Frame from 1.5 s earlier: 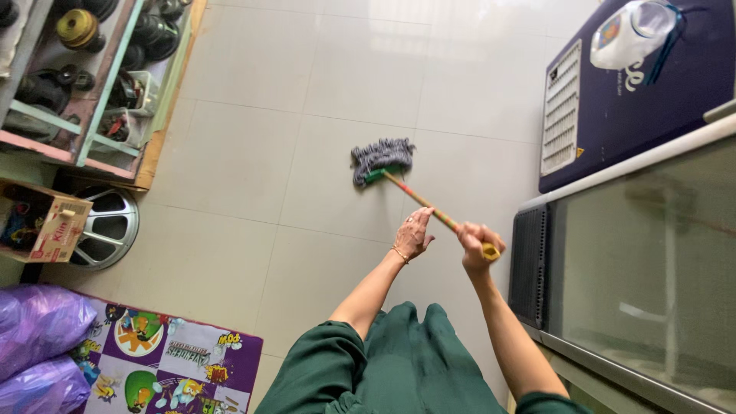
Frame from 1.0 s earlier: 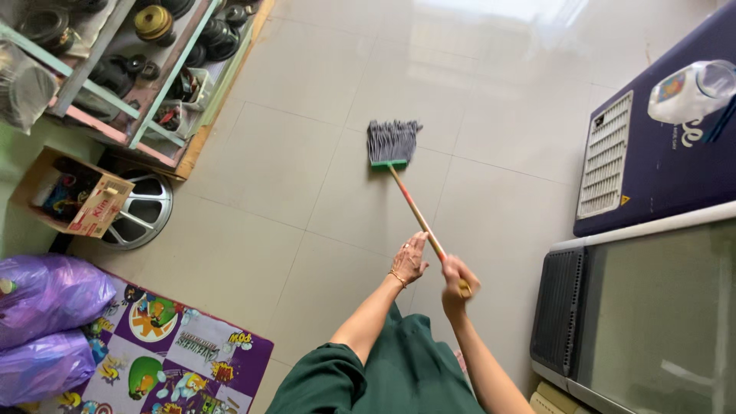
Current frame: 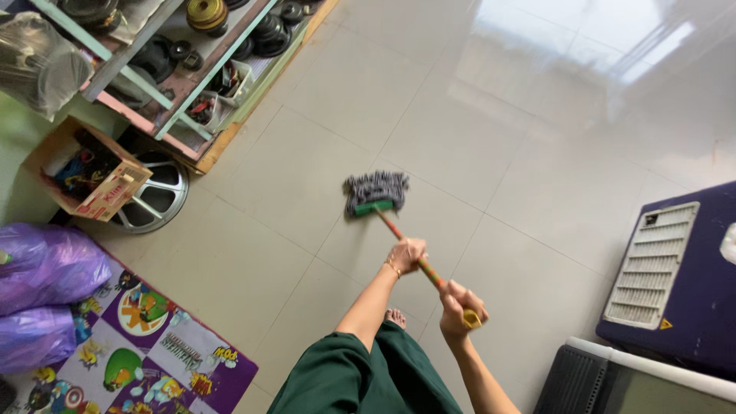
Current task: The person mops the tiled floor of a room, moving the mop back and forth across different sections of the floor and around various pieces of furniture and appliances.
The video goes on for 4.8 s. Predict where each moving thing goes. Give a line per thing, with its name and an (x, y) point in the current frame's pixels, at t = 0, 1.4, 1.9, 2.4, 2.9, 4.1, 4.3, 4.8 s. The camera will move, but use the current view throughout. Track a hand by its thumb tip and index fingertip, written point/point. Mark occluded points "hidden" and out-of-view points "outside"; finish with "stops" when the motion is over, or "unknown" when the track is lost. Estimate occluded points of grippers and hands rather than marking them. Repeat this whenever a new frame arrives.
string mop with grey head and orange-yellow handle: (392, 228) (350, 257) (298, 189) (310, 245) (257, 182) (207, 182) (212, 157) (215, 133)
left hand: (428, 254)/(423, 250) (394, 279)/(385, 272) (350, 266)/(337, 243) (372, 269)/(363, 267) (318, 206)/(309, 209) (276, 174)/(273, 183) (280, 163)/(278, 167) (269, 179)/(260, 178)
right hand: (453, 294)/(452, 296) (402, 324)/(413, 335) (349, 227)/(348, 235) (355, 301)/(364, 306) (292, 221)/(298, 225) (247, 149)/(252, 152) (245, 146)/(249, 149) (190, 182)/(198, 188)

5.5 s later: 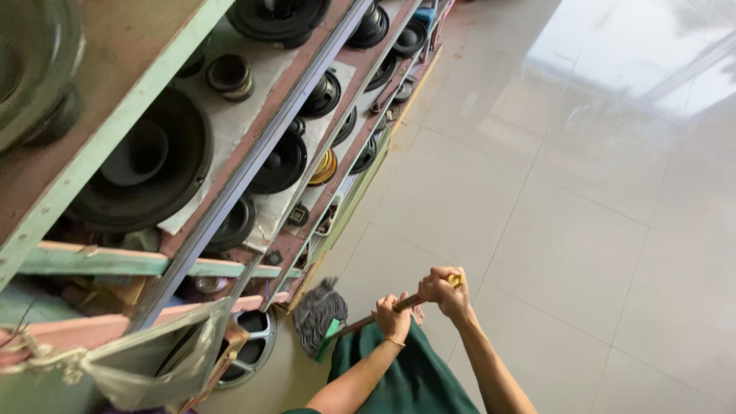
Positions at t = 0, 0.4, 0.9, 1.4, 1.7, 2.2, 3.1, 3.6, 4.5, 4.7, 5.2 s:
string mop with grey head and orange-yellow handle: (359, 324) (404, 218) (457, 108) (440, 164) (411, 234) (393, 219) (383, 314) (346, 263) (335, 382) (320, 337) (318, 323)
left hand: (407, 293)/(399, 305) (451, 229)/(442, 236) (462, 194)/(455, 167) (436, 257)/(426, 231) (426, 292)/(429, 260) (406, 282)/(416, 255) (426, 372)/(414, 360) (379, 329)/(384, 302) outside/(371, 413) (364, 371)/(357, 370) (367, 373)/(354, 364)
right hand: (434, 286)/(446, 292) (494, 225)/(505, 232) (474, 157)/(473, 171) (466, 236)/(463, 242) (462, 336)/(463, 350) (413, 300)/(417, 310) outside (382, 358)/(384, 366) outside outside outside

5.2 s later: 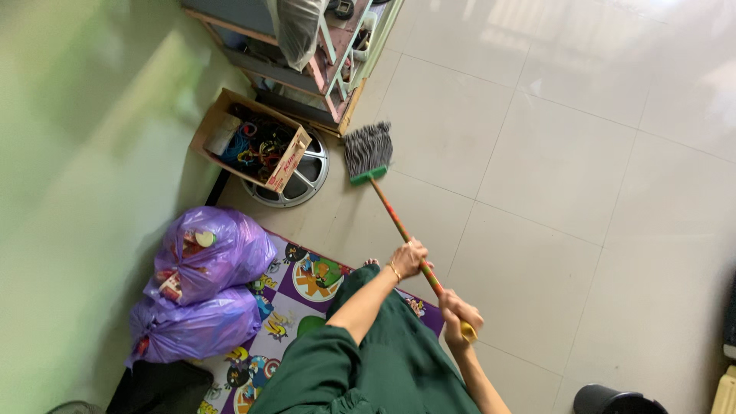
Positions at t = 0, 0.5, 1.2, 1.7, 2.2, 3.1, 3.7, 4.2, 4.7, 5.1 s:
string mop with grey head and orange-yellow handle: (391, 212) (399, 267) (448, 318) (421, 298) (410, 294) (402, 246) (433, 331) (442, 230) (422, 179) (452, 300)
left hand: (436, 264)/(422, 258) (441, 309)/(431, 310) (498, 324)/(484, 331) (471, 308)/(462, 314) (451, 294)/(448, 297) (434, 282)/(425, 278) (474, 344)/(453, 342) (464, 260)/(455, 261) (431, 236)/(438, 211) (474, 341)/(459, 328)
right hand: (448, 310)/(453, 318) (465, 380)/(473, 384) (561, 399)/(570, 404) (519, 371)/(528, 375) (511, 332)/(515, 340) (442, 349)/(446, 359) (500, 382)/(508, 404) (493, 300)/(493, 309) (450, 261)/(447, 264) (509, 390)/(507, 406)

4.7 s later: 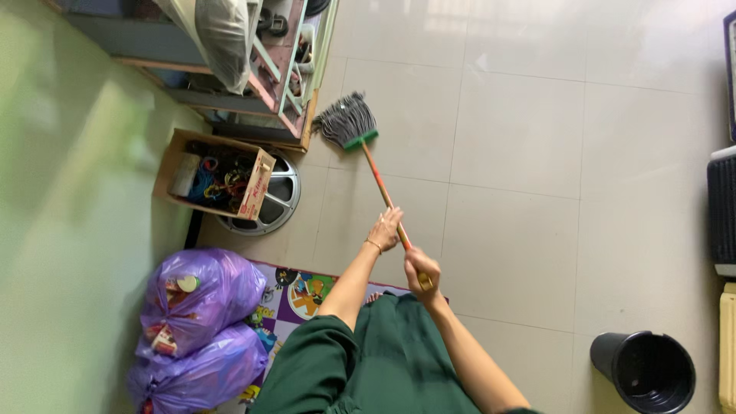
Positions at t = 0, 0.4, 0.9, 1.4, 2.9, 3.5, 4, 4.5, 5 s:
string mop with grey head and orange-yellow handle: (378, 179) (415, 300) (416, 257) (421, 126) (493, 179) (461, 307) (493, 208) (457, 239) (459, 233)
left hand: (399, 236)/(403, 210) (449, 339)/(433, 327) (437, 299)/(434, 295) (421, 218)/(421, 183) (458, 261)/(481, 228) (474, 368)/(465, 359) (485, 258)/(495, 253) (472, 313)/(459, 303) (461, 306)/(459, 302)
right hand: (409, 260)/(406, 263) (466, 389)/(466, 406) (439, 364)/(438, 371) (432, 196)/(429, 195) (492, 260)/(486, 265) outside (497, 298)/(492, 305) (479, 374)/(477, 384) (482, 370)/(478, 384)

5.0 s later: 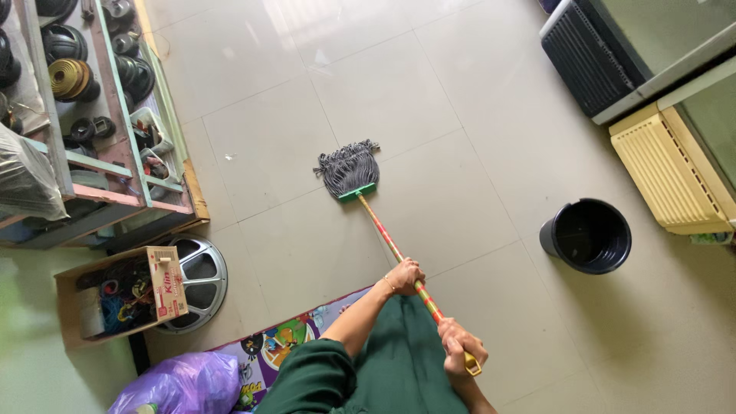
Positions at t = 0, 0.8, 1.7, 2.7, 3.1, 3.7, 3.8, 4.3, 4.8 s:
string mop with grey head and orange-yellow handle: (381, 228) (375, 219) (441, 267) (459, 283) (468, 243) (509, 132) (492, 162) (466, 292) (549, 231)
left hand: (423, 286)/(419, 284) (416, 280)/(416, 277) (457, 322)/(456, 318) (465, 334)/(463, 325) (458, 289)/(469, 291) (442, 221)/(472, 194) (442, 230)/(471, 209) (452, 342)/(451, 332) (507, 268)/(527, 256)
right hand: (452, 336)/(455, 349) (454, 328)/(453, 341) (490, 371)/(491, 385) (509, 408)/(507, 413) (494, 357)/(495, 368) (477, 215)/(473, 224) (469, 245)/(467, 242) (494, 390)/(489, 406) (544, 314)/(539, 313)

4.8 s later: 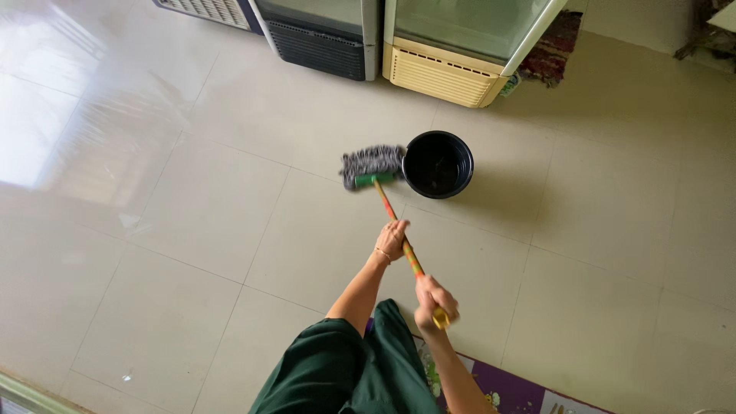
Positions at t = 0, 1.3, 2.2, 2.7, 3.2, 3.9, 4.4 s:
string mop with grey head and orange-yellow handle: (389, 208) (338, 132) (334, 311) (276, 197) (254, 191) (222, 301) (168, 393)
left hand: (412, 247)/(412, 225) (320, 287)/(313, 250) (364, 359)/(365, 355) (335, 248)/(328, 221) (340, 260)/(315, 232) (305, 288)/(298, 295) (247, 341)/(250, 351)
right hand: (428, 288)/(425, 291) (344, 178)/(345, 188) (377, 410)/(374, 411) (344, 251)/(349, 266) (345, 232)/(350, 248) (299, 318)/(303, 322) (207, 389)/(224, 379)

